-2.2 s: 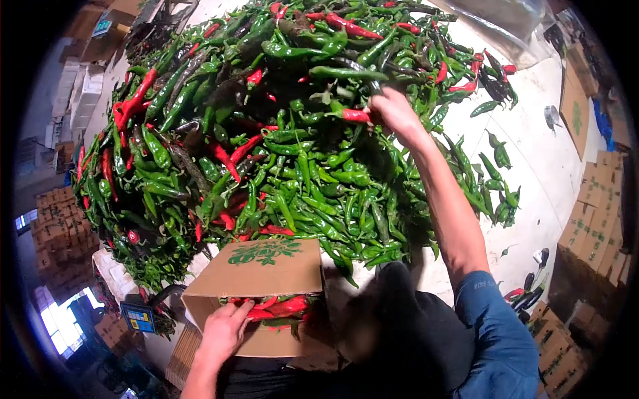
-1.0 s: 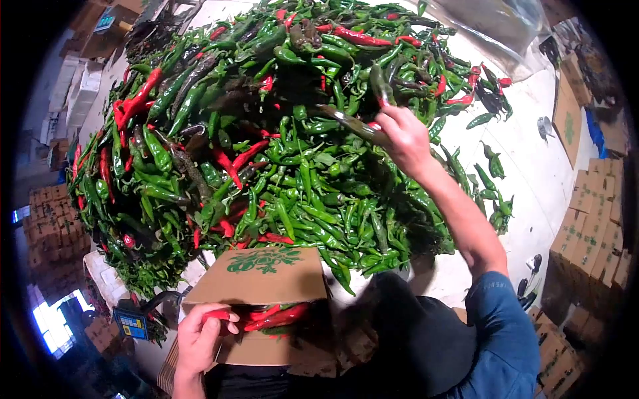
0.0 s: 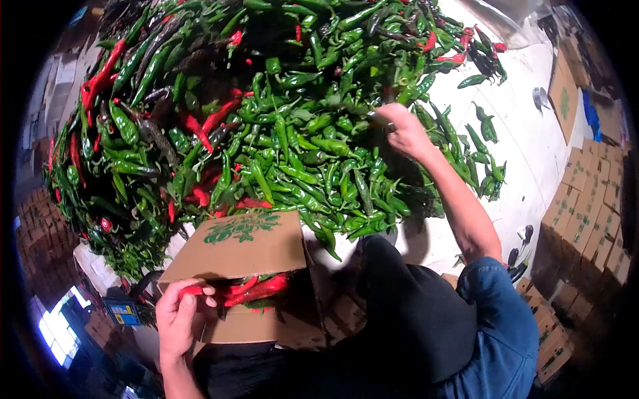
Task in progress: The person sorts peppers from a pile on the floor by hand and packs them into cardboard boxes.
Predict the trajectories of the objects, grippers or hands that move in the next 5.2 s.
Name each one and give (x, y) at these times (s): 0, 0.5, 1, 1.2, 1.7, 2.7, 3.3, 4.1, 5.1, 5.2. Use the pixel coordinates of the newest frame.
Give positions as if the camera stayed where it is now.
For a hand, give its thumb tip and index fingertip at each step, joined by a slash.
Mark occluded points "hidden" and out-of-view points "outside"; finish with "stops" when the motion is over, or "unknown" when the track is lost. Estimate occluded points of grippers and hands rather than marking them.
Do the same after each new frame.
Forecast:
open cardboard box with green print: (245, 277) (245, 277) (245, 277) (245, 277) (245, 277) (245, 277) (245, 277) (245, 277) (228, 271) (219, 266)
bunch of dark and red peppers: (374, 112) (224, 309) (241, 302) stops
large red pepper: (192, 291) (103, 307) (138, 304) (140, 302) (149, 297) (201, 328) (291, 343) (331, 291) hidden hidden
left hand: (191, 294)/(198, 282) (90, 307)/(100, 289) (116, 295)/(130, 281) (122, 292)/(135, 279) (132, 285)/(143, 273) (183, 332)/(190, 306) (285, 351)/(285, 316) (317, 299)/(317, 289) (251, 331)/(243, 301) (240, 321)/(235, 294)
right hand: (393, 132)/(378, 112) (255, 317)/(221, 309) (324, 108)/(327, 104) (323, 111)/(326, 110) (333, 110)/(332, 103) (448, 245)/(445, 239) (413, 197)/(417, 196) (454, 257)/(418, 258) (476, 268)/(479, 262) (470, 268)/(474, 260)

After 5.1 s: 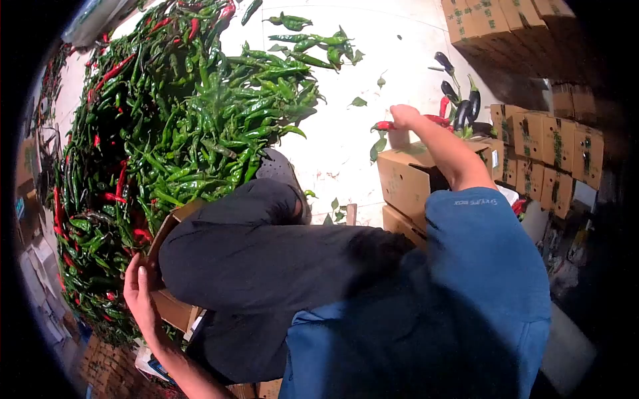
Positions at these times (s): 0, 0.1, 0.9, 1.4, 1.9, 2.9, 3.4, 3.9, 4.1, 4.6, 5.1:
open cardboard box with green print: (170, 264) (167, 266) (196, 268) (213, 261) (209, 254) (187, 251) (185, 255) (196, 337) (217, 352) stops
small red pepper: hidden hidden hidden hidden hidden hidden hidden hidden hidden (154, 288) (166, 247)
left hand: (140, 267)/(137, 254) (146, 271)/(142, 257) (149, 290)/(125, 266) (170, 309)/(168, 303) (167, 310)/(166, 303) (169, 309)/(169, 309) (173, 318)/(176, 314) (221, 380)/(218, 376) (244, 382)/(240, 379) (188, 307)/(181, 302) (178, 245)/(172, 244)
right hand: (397, 124)/(397, 118) (386, 128)/(386, 119) (321, 128)/(321, 120) (170, 197)/(167, 196) (178, 202)/(179, 192) (180, 232)/(194, 213) (193, 233)/(196, 230) (165, 335)/(165, 325) (186, 363)/(185, 354) (173, 237)/(160, 236) (175, 225)/(169, 223)

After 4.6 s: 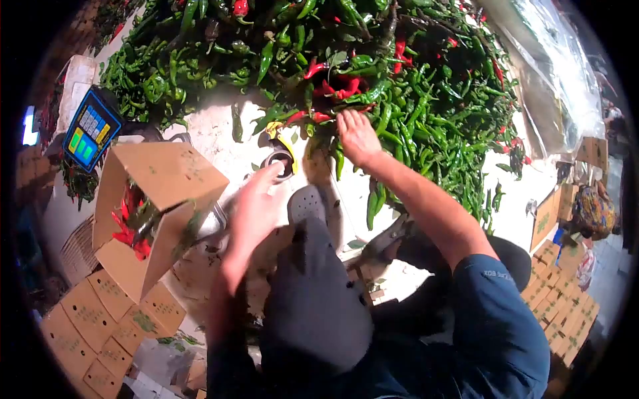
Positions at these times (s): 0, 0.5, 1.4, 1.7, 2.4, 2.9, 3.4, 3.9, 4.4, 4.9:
handful of red and green peppers: hidden (346, 123) (357, 166) (333, 177) (395, 191) (378, 205) (323, 132) (332, 140) (345, 147) (343, 162)
small red pepper: (297, 117) (320, 118) (322, 155) (321, 160) (331, 162) hidden hidden hidden hidden hidden
tapered red pepper: hidden hidden (317, 127) (317, 127) (317, 127) (317, 127) (280, 126) (271, 119) (264, 132) (268, 132)
handful of olive, red and green peppers: hidden hidden hidden hidden hidden hidden hidden hidden (283, 145) (291, 160)
left hand: (285, 190)/(276, 168) (314, 131)/(312, 121) (317, 170)/(320, 163) (319, 176)/(322, 172) (320, 178)/(321, 162) (262, 266)/(261, 253) (288, 122)/(291, 123) (288, 120)/(281, 127) (283, 143)/(280, 144) (299, 157)/(295, 140)
right hand: (345, 135)/(342, 114) (351, 133)/(349, 122) (372, 178)/(375, 164) (341, 181)/(340, 175) (389, 195)/(393, 189) (371, 210)/(373, 204) (334, 146)/(330, 134) (336, 153)/(337, 134) (347, 147)/(336, 141) (340, 167)/(338, 161)

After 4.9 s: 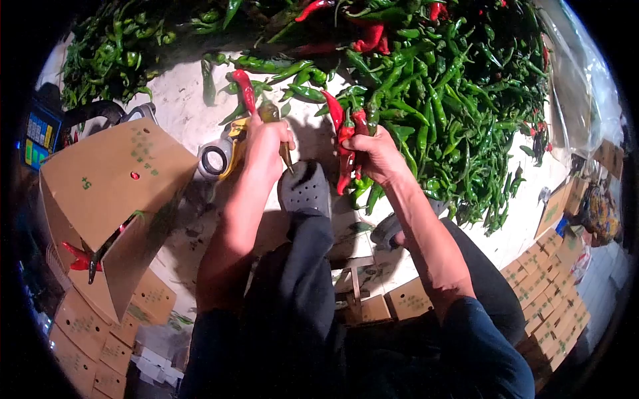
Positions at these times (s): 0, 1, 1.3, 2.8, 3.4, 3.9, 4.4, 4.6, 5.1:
handful of red and green peppers: (351, 135) (361, 135) (349, 122) (366, 98) (420, 157) (81, 226) (73, 223) stops
handful of olive, red and green peppers: (277, 130) (274, 173) (235, 224) (310, 42) (278, 150) (91, 336) (107, 269) (94, 276) (91, 259)
left hand: (287, 127)/(283, 101) (286, 172)/(272, 158) (245, 227)/(237, 221) (315, 64)/(307, 37) (276, 147)/(284, 134) (103, 354)/(70, 329) (109, 293)/(89, 284) (98, 307)/(67, 293) (73, 269)/(58, 269)
right hand: (348, 141)/(345, 132) (349, 142)/(352, 133) (337, 133)/(339, 124) (364, 125)/(377, 101) (430, 171)/(414, 149) unknown

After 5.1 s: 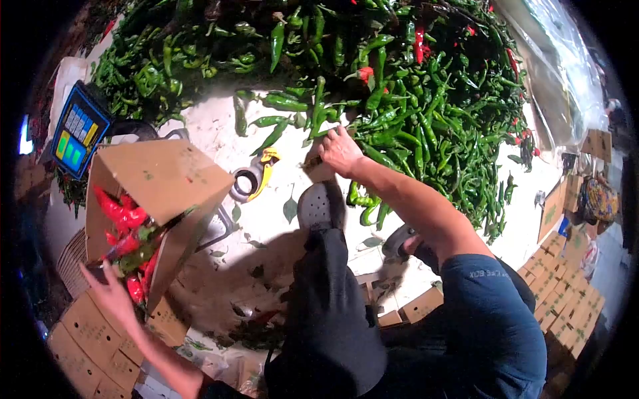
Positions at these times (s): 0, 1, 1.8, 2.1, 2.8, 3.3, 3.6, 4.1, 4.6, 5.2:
bunch of two red peppers and an olive one: hidden (429, 158) (376, 169) (363, 166) (376, 197) (375, 195) (369, 197) (368, 186) (362, 165) (216, 105)
bunch of dark green peppers: hidden hidden (354, 62) (359, 50) (235, 108) (255, 113) (244, 117) (259, 150) (245, 223) (76, 273)
left hand: (102, 263)/(83, 261) (300, 109)/(295, 104) (373, 62)/(344, 60) (378, 49)/(347, 55) (242, 119)/(228, 118) (260, 126)/(245, 120) (258, 132)/(244, 127) (261, 158)/(265, 138) (239, 242)/(257, 187) (99, 283)/(64, 254)
right hand: (328, 156)/(328, 147) (445, 154)/(443, 144) (391, 164)/(392, 160) (377, 156)/(379, 157) (395, 173)/(383, 170) (373, 183)/(364, 172) (364, 186)/(360, 176) (361, 183)/(357, 168) (354, 191)/(346, 181) (162, 342)/(109, 259)

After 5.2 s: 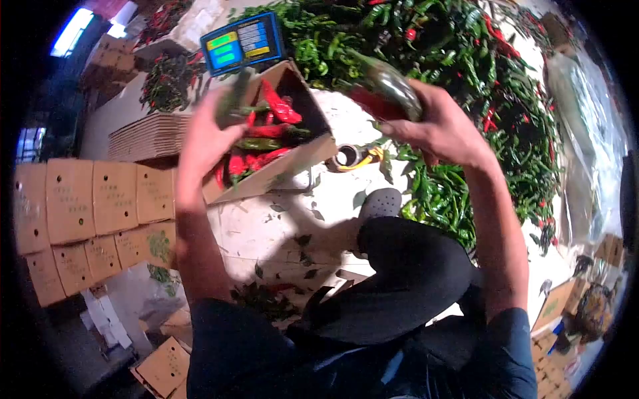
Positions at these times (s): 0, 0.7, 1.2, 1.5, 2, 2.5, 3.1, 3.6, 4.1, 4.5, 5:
bunch of two red peppers and an olive one: (381, 92) (269, 122) (269, 122) hidden hidden hidden hidden hidden hidden hidden hidden
bunch of dark green peppers: (235, 102) (226, 119) hidden hidden hidden hidden hidden hidden hidden hidden hidden
long glossy red pepper: hidden (232, 138) (267, 125) (259, 114) (261, 95) (253, 116) (264, 110) hidden hidden hidden hidden
bunch of red peppers: hidden hidden hidden hidden hidden hidden (496, 119) (496, 119) (495, 125) (484, 118) (503, 142)
handful of green and brownish peppers: hidden hidden hidden hidden hidden hidden hidden (450, 96) (438, 131) (461, 112) (478, 136)
left hand: (244, 125)/(226, 87) (206, 141)/(199, 124) (258, 123)/(261, 116) (247, 121)/(249, 115) (261, 115)/(258, 92) (236, 130)/(234, 116) (437, 178)/(439, 174) (451, 105)/(447, 98) (438, 136)/(435, 128) (466, 117)/(462, 109) (473, 145)/(477, 143)
right hand: (387, 131)/(378, 92) (382, 89)/(380, 86) (395, 215)/(397, 213) (397, 180)/(401, 178) (406, 176)/(405, 180) (368, 215)/(364, 210) (455, 142)/(457, 126) (471, 158)/(470, 147) (488, 121)/(489, 123) (475, 115)/(476, 114) (488, 148)/(483, 141)

